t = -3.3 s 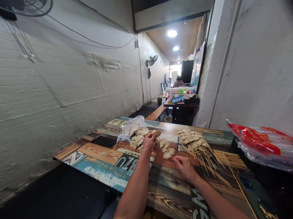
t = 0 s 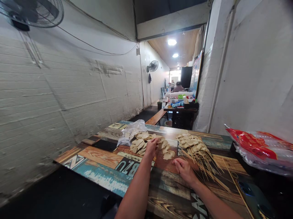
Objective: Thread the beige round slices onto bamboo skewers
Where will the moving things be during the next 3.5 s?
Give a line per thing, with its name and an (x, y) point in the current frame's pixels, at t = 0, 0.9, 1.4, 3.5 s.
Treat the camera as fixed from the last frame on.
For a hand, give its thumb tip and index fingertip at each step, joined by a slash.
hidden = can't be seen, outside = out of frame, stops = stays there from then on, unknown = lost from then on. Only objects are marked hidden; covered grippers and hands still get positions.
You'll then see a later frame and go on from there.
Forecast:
bamboo skewer with beige slices: (168, 151) (172, 147) (176, 145) (167, 153)
beige round slice: (160, 140) (167, 136) (171, 134) (161, 141)
left hand: (160, 137)/(160, 139) (172, 143)/(175, 146) (178, 148)/(179, 150) (160, 139)/(161, 139)
right hand: (174, 160)/(173, 165) (177, 156)/(175, 162) (178, 155)/(177, 163) (174, 162)/(171, 167)

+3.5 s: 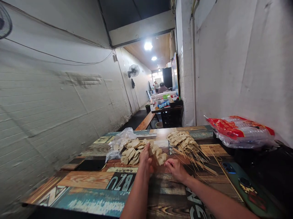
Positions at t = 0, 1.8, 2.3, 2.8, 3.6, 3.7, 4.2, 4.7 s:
beige round slice: hidden hidden (133, 146) (136, 144) (155, 149) (157, 148) stops
left hand: (150, 143)/(151, 143) (134, 150)/(131, 148) (134, 148)/(132, 151) (139, 147)/(138, 148) (159, 149)/(156, 148) (159, 148)/(156, 149) (155, 144)/(155, 146) (156, 144)/(156, 145)
right hand: (166, 163)/(164, 168) (172, 159)/(172, 162) (171, 161)/(171, 165) (171, 160)/(171, 164) (169, 162)/(168, 167) stops

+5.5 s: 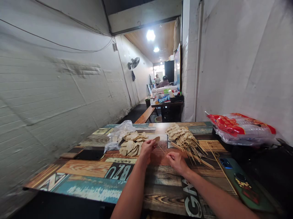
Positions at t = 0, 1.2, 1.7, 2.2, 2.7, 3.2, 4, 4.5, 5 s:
thin bamboo skewer: (163, 151) (162, 151) (162, 151) (163, 151) (163, 150) (164, 150) (165, 147) stops
beige round slice: (156, 140) (154, 141) (154, 141) (157, 141) (157, 140) (159, 140) (163, 143) (161, 141) (163, 144)
left hand: (157, 140)/(156, 140) (157, 139)/(155, 140) (156, 139)/(153, 140) (158, 139)/(156, 140) (159, 140)/(157, 140) (159, 140)/(158, 141) (163, 141)/(163, 143) (160, 138)/(159, 140) (152, 139)/(152, 138)

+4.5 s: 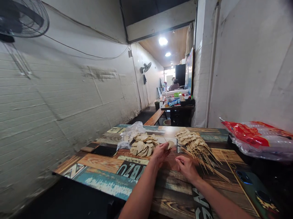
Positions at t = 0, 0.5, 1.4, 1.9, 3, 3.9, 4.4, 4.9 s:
thin bamboo skewer: (172, 149) (173, 149) (169, 152) (167, 155) (167, 155) stops
beige round slice: (170, 145) (173, 148) (169, 151) (167, 155) (167, 155) (166, 153) stops
beige round slice: hidden hidden (149, 145) (155, 142) (157, 141) (158, 140) (159, 140) (160, 140)
left hand: (169, 142)/(168, 144) (162, 142)/(162, 141) (151, 139)/(150, 140) (158, 145)/(156, 141) (158, 141)/(158, 141) (157, 140)/(158, 140) unknown

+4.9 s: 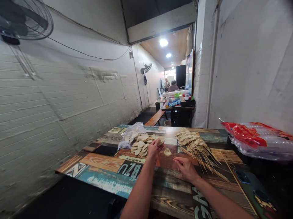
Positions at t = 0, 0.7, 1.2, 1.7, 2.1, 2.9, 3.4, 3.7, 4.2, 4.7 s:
thin bamboo skewer: (168, 153) (169, 152) (169, 152) (171, 151) (174, 150) (172, 149) (173, 147) (170, 152) stops
beige round slice: (168, 152) (169, 151) (168, 151) (171, 150) (173, 148) (172, 149) (172, 147) (169, 152) stops
beige round slice: (161, 140) (162, 140) (163, 140) (167, 142) (168, 143) (169, 144) (169, 142) (165, 147) (166, 149) (166, 149)
beige round slice: hidden hidden hidden hidden hidden (141, 143) (154, 141) (159, 140) stops
left hand: (160, 138)/(159, 140) (161, 139)/(161, 140) (161, 138)/(161, 140) (166, 141)/(166, 142) (157, 139)/(158, 139) (143, 146)/(142, 145) (157, 139)/(155, 139) (162, 140)/(160, 140) (159, 140)/(158, 140) (160, 139)/(159, 139)
right hand: (175, 160)/(172, 165) (175, 159)/(171, 161) (175, 159)/(171, 160) (176, 159)/(172, 160) (178, 156)/(174, 156) (178, 156)/(175, 160) (179, 156)/(175, 156) (177, 159)/(173, 160) (178, 160)/(173, 163) (178, 161)/(174, 165)

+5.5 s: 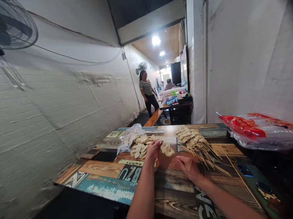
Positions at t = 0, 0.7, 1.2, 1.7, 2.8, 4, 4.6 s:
thin bamboo skewer: (170, 152) (170, 151) (171, 151) (172, 151) (172, 150) (175, 148) (174, 149)
beige round slice: (170, 152) (170, 151) (171, 150) (171, 150) (172, 148) (177, 149) (175, 151)
beige round slice: (166, 148) (166, 147) (167, 146) (168, 146) (169, 145) (172, 140) (172, 141)
beige round slice: (160, 141) (161, 142) (162, 141) hidden hidden (168, 135) (166, 137)
right hand: (177, 159)/(173, 160) (178, 158)/(174, 159) (178, 157)/(174, 159) (178, 158)/(174, 161) (177, 157)/(174, 160) (178, 152)/(177, 159) (177, 155)/(178, 161)

